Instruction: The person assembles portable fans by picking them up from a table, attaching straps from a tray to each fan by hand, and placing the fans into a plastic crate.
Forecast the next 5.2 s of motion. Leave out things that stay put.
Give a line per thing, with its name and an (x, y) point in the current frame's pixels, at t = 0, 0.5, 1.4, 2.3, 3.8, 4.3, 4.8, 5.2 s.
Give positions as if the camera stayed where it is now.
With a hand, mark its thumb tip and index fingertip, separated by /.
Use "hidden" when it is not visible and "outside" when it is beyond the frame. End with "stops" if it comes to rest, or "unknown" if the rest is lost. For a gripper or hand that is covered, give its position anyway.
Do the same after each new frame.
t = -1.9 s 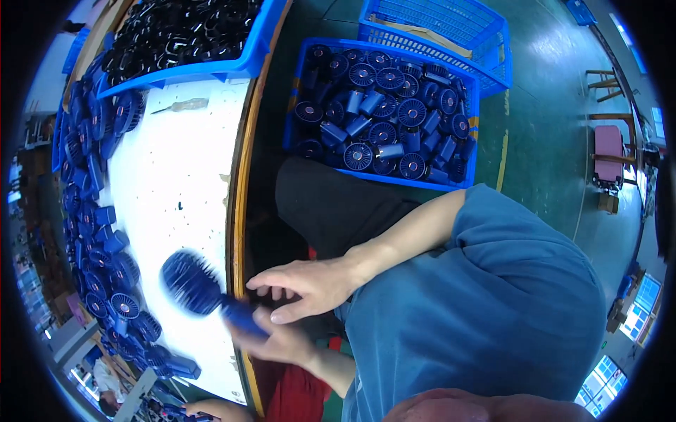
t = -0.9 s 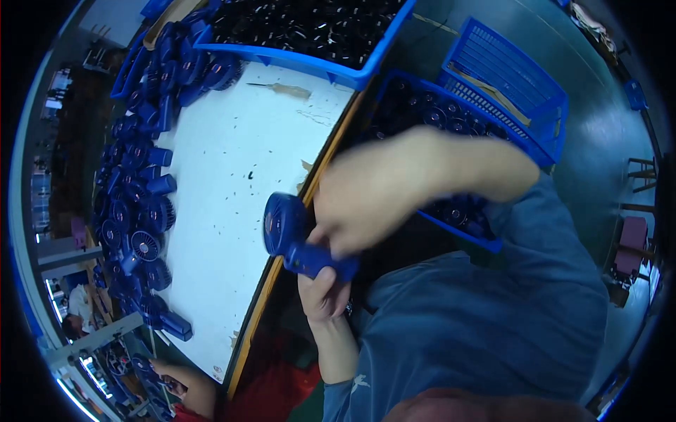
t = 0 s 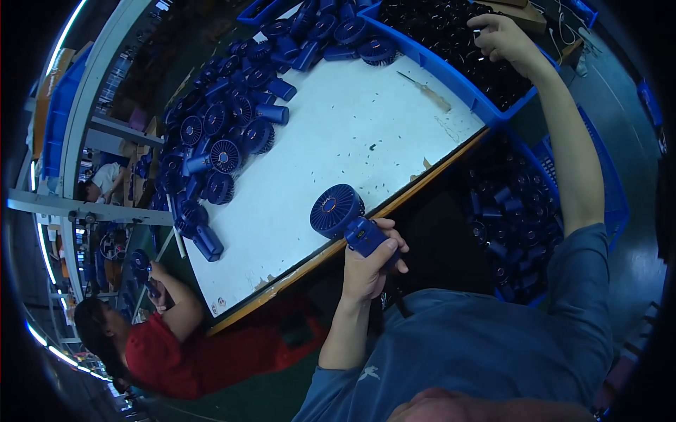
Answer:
dark blue handheld fan: (351, 224) (341, 220) (367, 225) (489, 211) hidden hidden hidden hidden
small black strap: (476, 34) (393, 221) hidden hidden hidden hidden hidden hidden
left hand: (395, 242)/(391, 223) (382, 227)/(376, 208) (356, 232)/(382, 211) (443, 265)/(442, 232) (188, 408)/(161, 389) (208, 416)/(178, 400) (187, 347)/(144, 299) (197, 239)/(180, 243)
right hand: (479, 43)/(470, 23) (404, 230)/(391, 211) (388, 266)/(368, 226) (496, 241)/(502, 228) (543, 250)/(553, 170) (612, 221)/(624, 158) (519, 181)/(497, 88) (397, 218)/(368, 194)

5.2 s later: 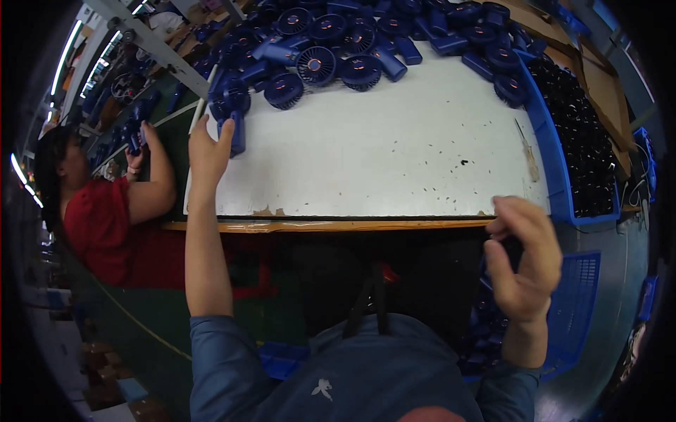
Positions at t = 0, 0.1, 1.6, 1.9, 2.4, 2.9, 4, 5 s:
dark blue handheld fan: (222, 114) (222, 114) (366, 241) (373, 241) (382, 245) (383, 248) (394, 253) (354, 234)
left hand: (229, 120)/(205, 114) (226, 120)/(203, 122) (341, 223)/(360, 208) (354, 229)/(358, 208) (365, 232)/(366, 205) (369, 233)/(367, 209) (372, 237)/(418, 235) (388, 281)/(400, 252)
right hand: (492, 242)/(500, 206) (469, 246)/(473, 216) (364, 290)/(378, 267) (372, 286)/(379, 264) (383, 283)/(388, 275) (383, 285)/(388, 277) (386, 302)/(397, 278) (573, 153)/(572, 148)

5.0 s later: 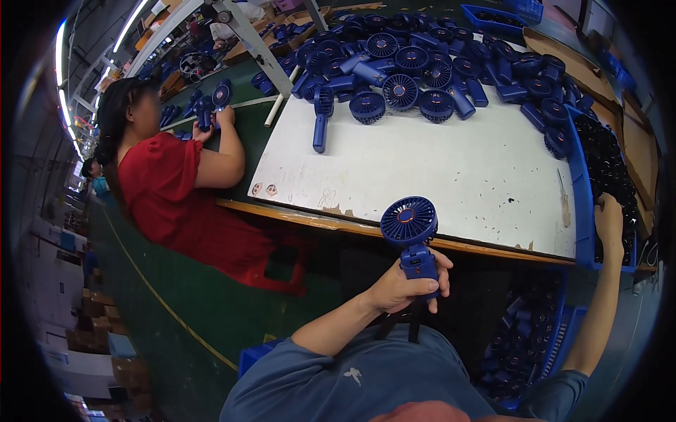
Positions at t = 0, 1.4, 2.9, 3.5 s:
dark blue handheld fan: (414, 243) hidden (428, 246) (427, 245)
small black strap: hidden (602, 207) (494, 261) (463, 278)
right hand: (602, 206)/(601, 201) (602, 209)/(602, 204) (489, 261)/(488, 252) (468, 267)/(464, 262)

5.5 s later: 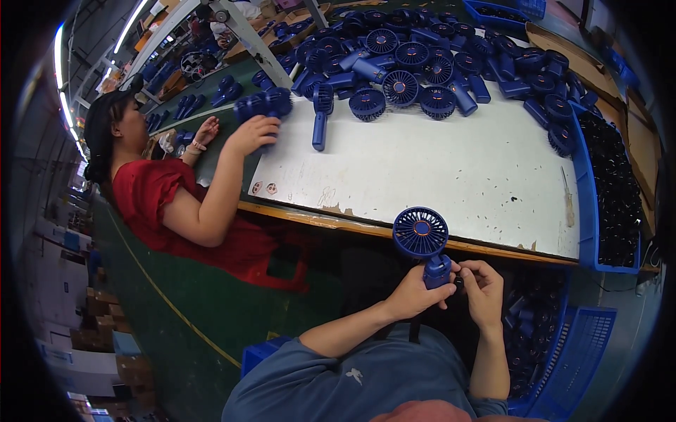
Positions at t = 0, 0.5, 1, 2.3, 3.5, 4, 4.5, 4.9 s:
dark blue handheld fan: (427, 247) (425, 247) (423, 246) (441, 262) (517, 286) (510, 294) (544, 331) (515, 364)
dark blue handheld fan: hidden (294, 109) (294, 109) (294, 109) (294, 109) (294, 109) (290, 98) (287, 93)
small black strap: (459, 277) (459, 278) (458, 278) (445, 265) (512, 287) (502, 295) hidden hidden
right hand: (463, 270)/(460, 267) (462, 271)/(459, 268) (463, 275)/(463, 267) (455, 279)/(455, 259) (500, 290)/(501, 260) (503, 308)/(492, 273) (539, 340)/(536, 334) (506, 368)/(507, 370)

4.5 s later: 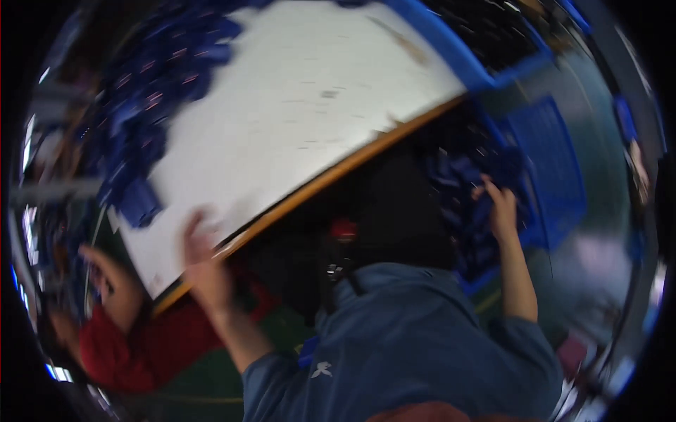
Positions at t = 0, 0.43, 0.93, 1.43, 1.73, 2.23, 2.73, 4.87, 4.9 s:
dark blue handheld fan: (488, 172) (490, 208) hidden hidden hidden hidden hidden hidden hidden
dark blue handheld fan: (102, 212) (104, 201) (105, 192) (129, 234) (328, 204) (341, 175) (276, 194) (494, 177) (486, 178)
left hand: (210, 231)/(203, 216) (109, 212)/(109, 211) (99, 217)/(102, 218) (144, 253)/(138, 228) (269, 245)/(291, 193) (351, 220)/(363, 170) (341, 208)/(337, 192) (331, 233)/(325, 203) (315, 231)/(309, 202)
right hand: (490, 184)/(483, 179) (485, 219)/(488, 218) (450, 169)/(466, 163) (375, 226)/(370, 201) (331, 267)/(333, 230) (397, 136)/(394, 120) outside (483, 193)/(481, 190) (479, 195)/(479, 194)

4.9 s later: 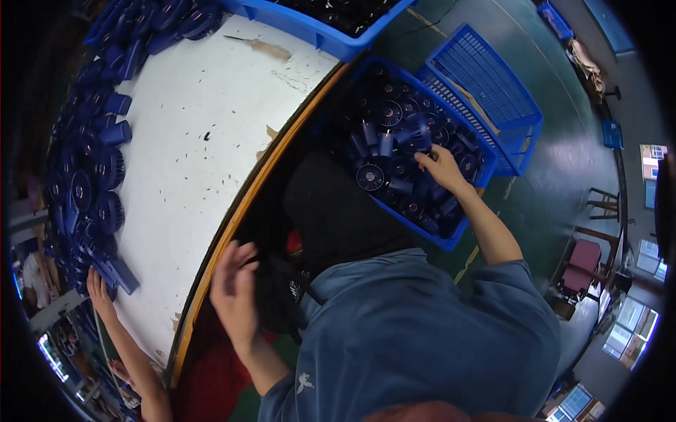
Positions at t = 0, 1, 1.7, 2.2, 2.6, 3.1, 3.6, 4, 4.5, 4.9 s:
dark blue handheld fan: (416, 138) (364, 169) hidden hidden hidden hidden hidden hidden hidden hidden
dark blue handheld fan: hidden hidden (119, 245) (113, 258) (155, 238) (224, 216) (236, 264) (238, 261) (242, 274) (212, 272)
left hand: (248, 269)/(236, 242) (141, 308)/(126, 306) (132, 270)/(126, 276) (132, 280)/(130, 276) (190, 281)/(173, 257) (269, 264)/(218, 246) (206, 273)/(195, 250) (210, 269)/(200, 247) (208, 269)/(231, 239) (261, 296)/(249, 257)
right hand: (415, 158)/(417, 156) (370, 180)/(371, 173) (370, 154)/(368, 149) (300, 202)/(291, 195) (257, 262)/(238, 246) (254, 257)/(238, 238) (269, 285)/(270, 274) (270, 281)/(270, 271) (273, 304)/(260, 285) (284, 240)/(273, 221)

